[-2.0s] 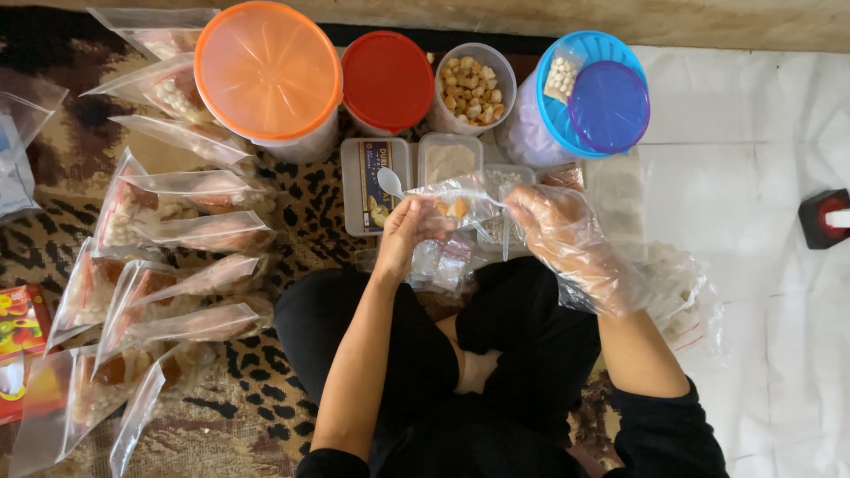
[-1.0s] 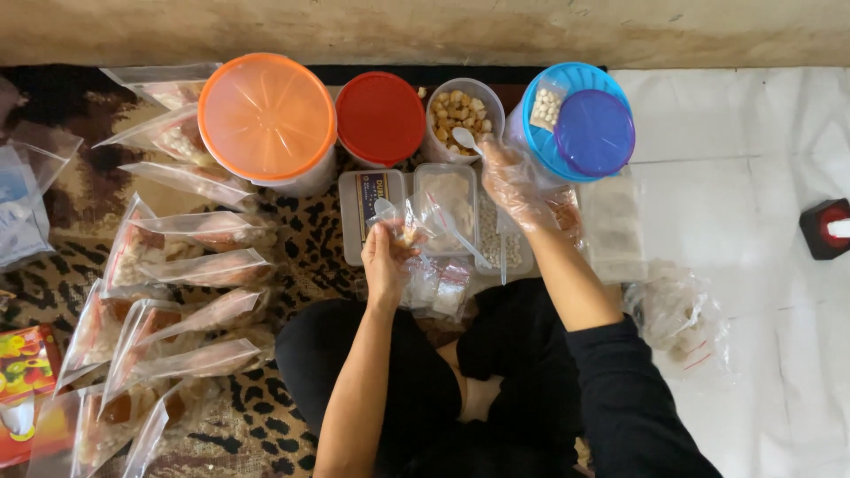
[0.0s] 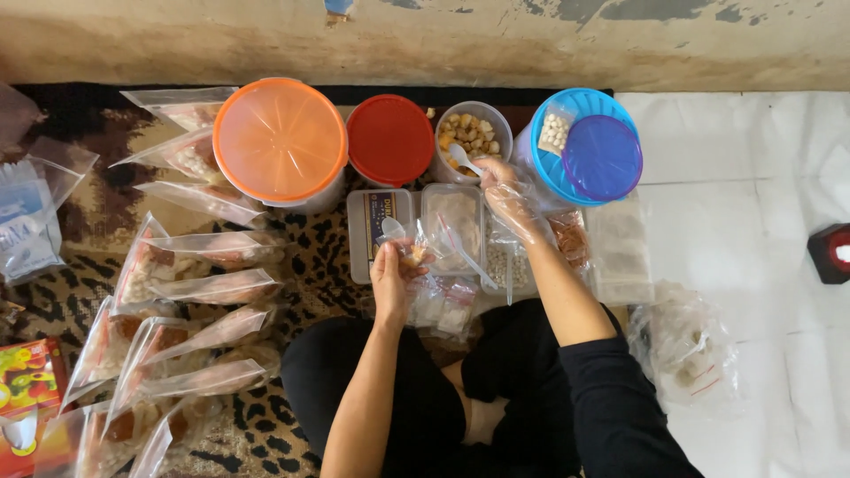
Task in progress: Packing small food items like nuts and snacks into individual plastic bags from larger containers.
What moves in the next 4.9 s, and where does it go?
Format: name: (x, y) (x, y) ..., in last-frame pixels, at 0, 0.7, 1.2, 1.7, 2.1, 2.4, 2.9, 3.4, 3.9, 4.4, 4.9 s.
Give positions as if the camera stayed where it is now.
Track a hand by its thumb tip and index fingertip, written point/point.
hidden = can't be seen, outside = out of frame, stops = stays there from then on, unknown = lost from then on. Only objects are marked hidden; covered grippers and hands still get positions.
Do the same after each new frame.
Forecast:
small clear zip bag of fried snacks: (420, 251) (420, 249) (420, 246) (417, 247) (417, 247) (429, 251) (445, 252) (455, 264) (448, 261) (412, 252) (411, 248)
white plastic spoon: (471, 165) (478, 158) (468, 161) (473, 162) (490, 211) (473, 241) (481, 242) (475, 268) (479, 269) (504, 173) (485, 167)
left hand: (385, 245)/(407, 241) (386, 245)/(406, 241) (385, 244)/(406, 239) (383, 244)/(405, 240) (385, 243)/(406, 239) (420, 247)/(426, 242) (443, 264)/(441, 240) (452, 272)/(453, 250) (408, 244)/(443, 247) (374, 240)/(409, 239) (376, 238)/(409, 238)
right hand: (490, 169)/(476, 158) (497, 164)/(489, 155) (483, 164)/(472, 162) (495, 175)/(485, 163) (520, 219)/(503, 209) (490, 240)/(483, 237) (508, 256)/(506, 254) (502, 271)/(500, 271) (505, 275)/(505, 273) (517, 181)/(510, 180) (489, 167)/(491, 169)

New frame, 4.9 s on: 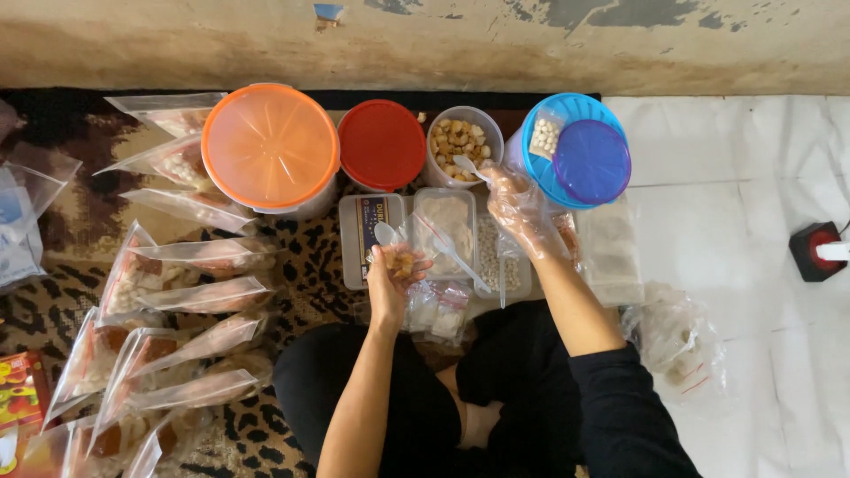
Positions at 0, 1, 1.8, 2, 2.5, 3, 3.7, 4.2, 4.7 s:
small clear zip bag of fried snacks: (405, 255) (406, 257) (407, 256) (406, 257) (416, 256) (425, 255) (431, 261) (427, 257) (406, 255)
white plastic spoon: (478, 173) (473, 174) (478, 176) (476, 174) (479, 228) (464, 247) (462, 261) (465, 253) (478, 171)
left hand: (370, 246)/(403, 245) (374, 246)/(405, 246) (374, 248)/(405, 248) (371, 247)/(404, 247) (374, 249)/(412, 251) (384, 250)/(422, 245) (411, 253)/(433, 251) (426, 257)/(433, 255) (402, 249)/(412, 249)
right hand: (482, 174)/(484, 175) (477, 172)/(478, 168) (492, 184)/(485, 173) (490, 187)/(483, 173) (507, 231)/(494, 223) (492, 253)/(478, 247) (494, 266)/(484, 265) (496, 255)/(483, 249) (484, 171)/(487, 169)

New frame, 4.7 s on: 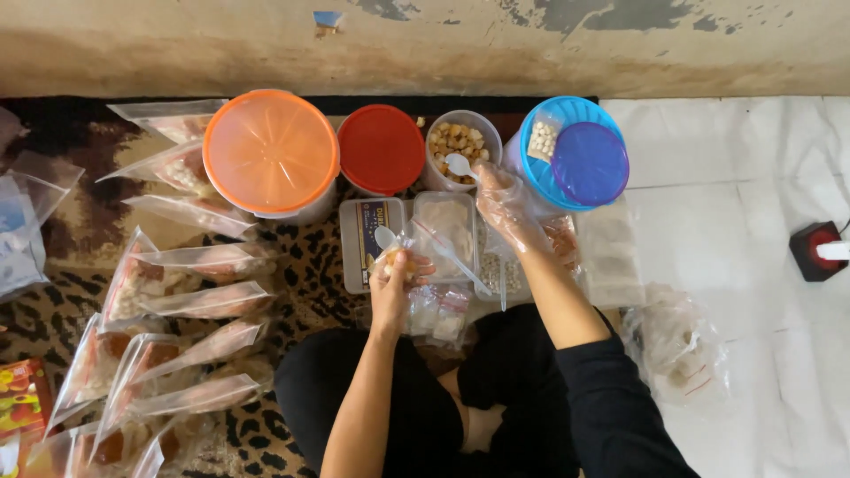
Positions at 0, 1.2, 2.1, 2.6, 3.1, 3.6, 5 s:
small clear zip bag of fried snacks: (404, 258) (403, 257) (409, 264) (426, 262) (421, 263) (411, 261) (390, 252)
white plastic spoon: (474, 174) (458, 172) (468, 238) (464, 260) (469, 260) (597, 192) (459, 156)
round purple lid: (590, 165) (590, 165) (590, 165) (590, 165) (590, 165) (590, 165) (463, 143)
left hand: (399, 252)/(410, 252) (368, 249)/(398, 245) (379, 250)/(413, 254) (405, 254)/(429, 262) (398, 253)/(429, 260) (421, 265)/(420, 261) (395, 251)/(391, 245)
right hand: (480, 174)/(483, 171) (471, 176)/(460, 173) (491, 240)/(478, 232) (487, 253)/(472, 256) (489, 253)/(479, 253) (597, 224)/(600, 202) (460, 165)/(459, 153)

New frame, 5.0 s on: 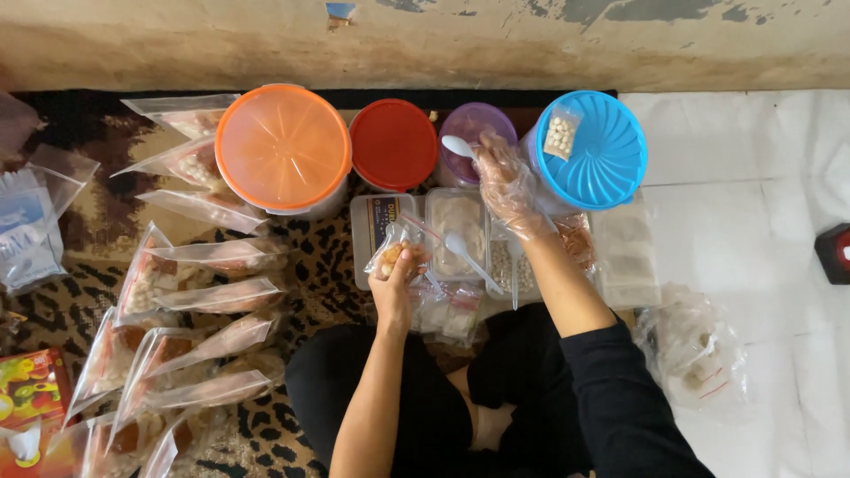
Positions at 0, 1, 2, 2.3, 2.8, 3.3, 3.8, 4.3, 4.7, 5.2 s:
small clear zip bag of fried snacks: (401, 251) (407, 253) (460, 336) (481, 378) (525, 433) (531, 422) (508, 416) (504, 409) (507, 415) (515, 425)
white plastic spoon: (473, 154) (473, 141) (490, 171) stops
round purple lid: (477, 141) (477, 144) (484, 163) stops
left hand: (407, 251)/(402, 244) (411, 251)/(408, 244) (449, 324)/(459, 312) (474, 367)/(476, 355) (514, 405)/(513, 397) (527, 393)/(521, 398) (495, 386)/(497, 384) (498, 391)/(495, 381) (500, 398)/(497, 390) (507, 407)/(505, 397)
right hand: (473, 163)/(473, 151) (463, 160)/(481, 119) (481, 324)/(485, 316) (496, 374)/(504, 362) (526, 413)/(525, 406) (540, 385)/(538, 394) (515, 377)/(508, 378) (508, 373)/(508, 369) (511, 387)/(511, 375) (507, 394)/(509, 385)

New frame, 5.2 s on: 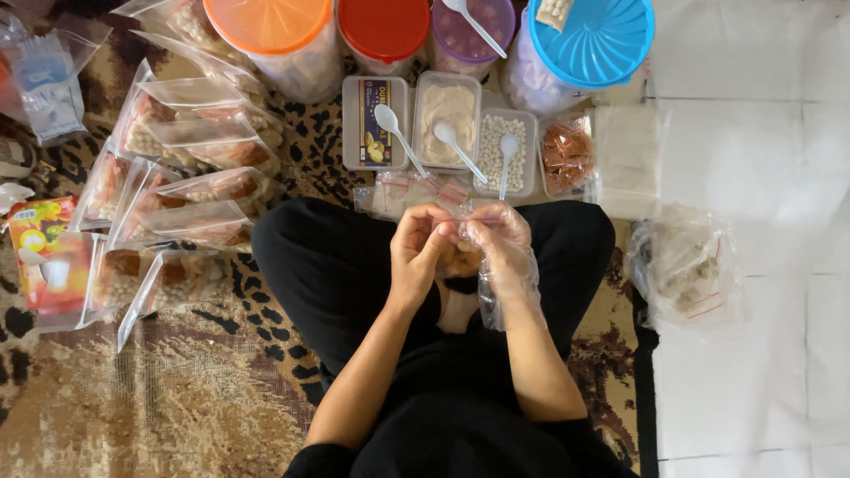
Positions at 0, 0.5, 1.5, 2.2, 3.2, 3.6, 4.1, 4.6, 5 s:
small clear zip bag of fried snacks: (458, 248) (453, 249) (448, 249) (447, 249) (450, 238) (457, 230) (455, 229) (453, 232) (443, 232)
left hand: (449, 225)/(449, 217) (445, 225)/(443, 225) (437, 222)/(432, 214) (429, 216)/(441, 222) (462, 250)/(451, 241) (432, 230)/(436, 224) (449, 240)/(449, 226) (439, 232)/(450, 236) (452, 234)/(451, 230)
right hand: (455, 222)/(459, 217) (446, 237)/(452, 228) (469, 232)/(473, 236) (465, 228)/(467, 230) (479, 198)/(471, 206) (475, 205)/(478, 216) (473, 211)/(484, 220) (472, 216)/(479, 226) (460, 215)/(465, 224)

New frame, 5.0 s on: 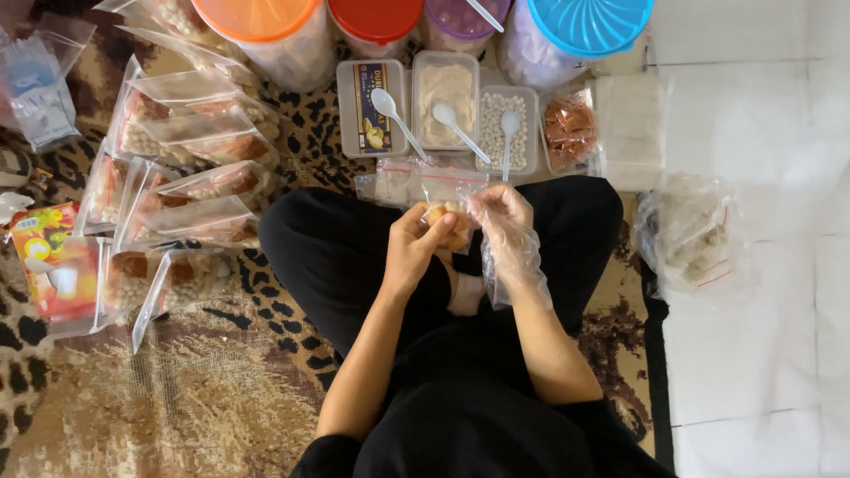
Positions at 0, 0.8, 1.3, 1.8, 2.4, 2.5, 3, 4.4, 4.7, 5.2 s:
small clear zip bag of fried snacks: (449, 214) (455, 215) (460, 192) outside stops
large empty clear zip bag: (628, 131) (628, 131) (628, 131) (628, 131) (628, 131) (628, 131) (633, 122) (440, 205) (433, 207) (484, 206)
left hand: (460, 215)/(458, 211) (471, 225)/(464, 220) (446, 178)/(449, 185) (394, 141)/(398, 139) (396, 146)/(401, 147) (398, 148)/(402, 147) (403, 147)/(407, 148) (385, 182)/(413, 156) (364, 173)/(376, 144) (479, 247)/(476, 224)
right hand: (466, 195)/(472, 205) (459, 183)/(462, 192) (446, 195)/(464, 164) outside (683, 32)/(706, 2) (662, 96)/(680, 75) (597, 156)/(636, 130) (508, 208)/(485, 208) (483, 239)/(478, 232) (495, 214)/(488, 201)

